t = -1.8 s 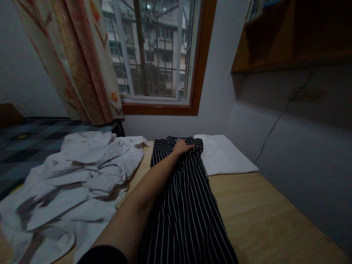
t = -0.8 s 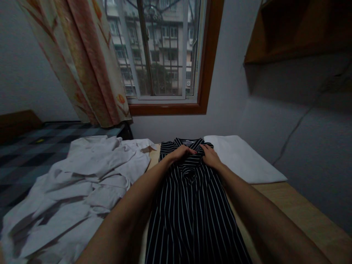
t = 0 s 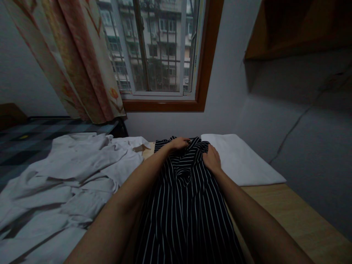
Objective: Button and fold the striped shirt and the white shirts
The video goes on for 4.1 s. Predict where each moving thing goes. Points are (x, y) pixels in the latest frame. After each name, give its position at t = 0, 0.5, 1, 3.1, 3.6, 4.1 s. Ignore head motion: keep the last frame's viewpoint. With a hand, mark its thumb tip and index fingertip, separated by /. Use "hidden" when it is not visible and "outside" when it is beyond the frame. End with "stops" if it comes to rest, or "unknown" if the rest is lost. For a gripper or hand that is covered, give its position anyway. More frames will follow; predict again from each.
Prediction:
black striped shirt: (187, 202) (190, 200) (187, 203) hidden (185, 192) (186, 193)
left hand: (186, 148)/(191, 143) (189, 135)/(187, 138) (193, 160)/(194, 152) unknown
right hand: (206, 153)/(206, 144) (192, 155)/(196, 146) (194, 155)/(195, 150) unknown

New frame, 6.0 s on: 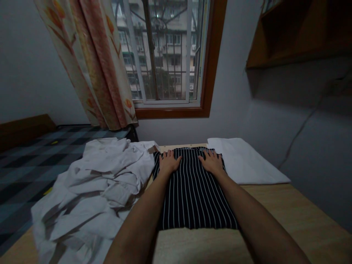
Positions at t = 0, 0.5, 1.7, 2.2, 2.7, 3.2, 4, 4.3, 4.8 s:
black striped shirt: (193, 187) (195, 194) (233, 139) (248, 155) (245, 158) (249, 172) stops
white button-up shirt: (99, 187) (99, 187) (99, 187) (99, 187) (99, 187) (99, 187) (157, 199) (190, 209) (225, 179)
left hand: (181, 156)/(174, 152) (170, 168)/(162, 162) (190, 121)/(188, 116) (229, 171)/(222, 159) (229, 172)/(224, 157) (178, 176)/(177, 161) (215, 221)/(212, 205) (168, 228)/(169, 205) (139, 185)/(138, 183)
right hand: (199, 157)/(204, 151) (223, 176)/(224, 172) unknown

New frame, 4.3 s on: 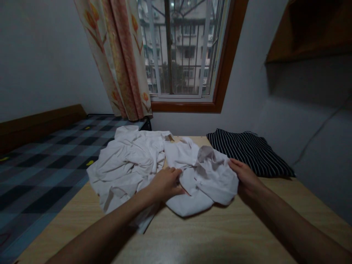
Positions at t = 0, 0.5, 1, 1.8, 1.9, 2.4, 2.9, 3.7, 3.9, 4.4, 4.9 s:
white button-up shirt: (201, 176) (229, 151) (206, 176) (204, 186) (194, 179) (188, 199) (191, 202) (199, 186) (199, 189) (205, 186) (205, 189)
left hand: (182, 191)/(182, 177) (162, 157)/(161, 157) (139, 127)/(132, 128) (152, 147)/(151, 142) (130, 136)/(127, 132) (168, 147)/(165, 140) (193, 149)/(196, 148) (157, 150)/(147, 150) (156, 144)/(153, 144) (163, 156)/(161, 148) (173, 178)/(174, 152)
right hand: (225, 163)/(223, 160) (270, 123)/(269, 126) (240, 224)/(222, 207) (234, 190)/(229, 181) (246, 193)/(245, 180) (232, 187)/(234, 175) (217, 181)/(211, 172) (248, 171)/(260, 159) (248, 185)/(243, 178) (260, 188)/(258, 167) (226, 168)/(213, 166)

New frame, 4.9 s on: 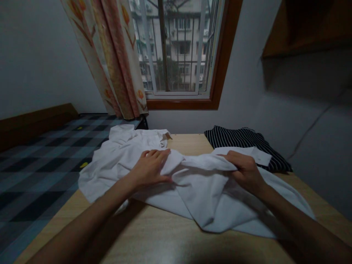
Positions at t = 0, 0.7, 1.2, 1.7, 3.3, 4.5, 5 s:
white button-up shirt: (206, 189) (203, 175) (200, 157) (198, 145) (207, 189) (207, 190) (208, 182)
left hand: (172, 179)/(173, 152) (136, 133)/(135, 132) unknown
right hand: (227, 167)/(214, 165) (269, 144)/(263, 140) unknown

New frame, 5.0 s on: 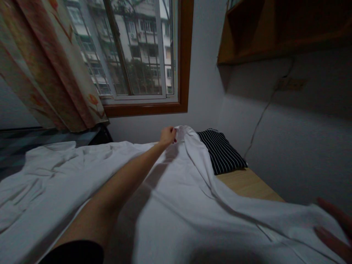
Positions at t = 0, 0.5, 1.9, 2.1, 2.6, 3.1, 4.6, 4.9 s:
white button-up shirt: (173, 202) (160, 207) (147, 226) (147, 227) (145, 233) (143, 245) hidden (130, 246)
left hand: (177, 129)/(178, 133) (159, 137)/(156, 136) outside outside outside/(143, 235) (147, 248)/(153, 210) (127, 252)/(137, 215) (29, 222)/(23, 209)

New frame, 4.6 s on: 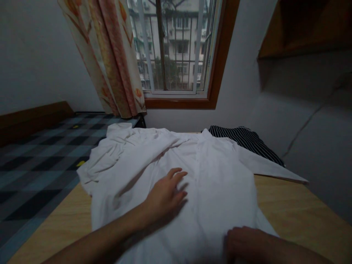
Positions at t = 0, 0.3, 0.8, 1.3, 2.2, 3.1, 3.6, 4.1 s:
white button-up shirt: hidden (186, 189) (189, 187) (197, 188) (199, 188) (199, 184) stops
left hand: (183, 193)/(186, 174) (125, 162)/(118, 155) (111, 163)/(102, 169) (197, 255)/(199, 229) (154, 149)/(150, 142) (126, 128)/(125, 128) (177, 142)/(172, 136) (176, 138)/(174, 131)

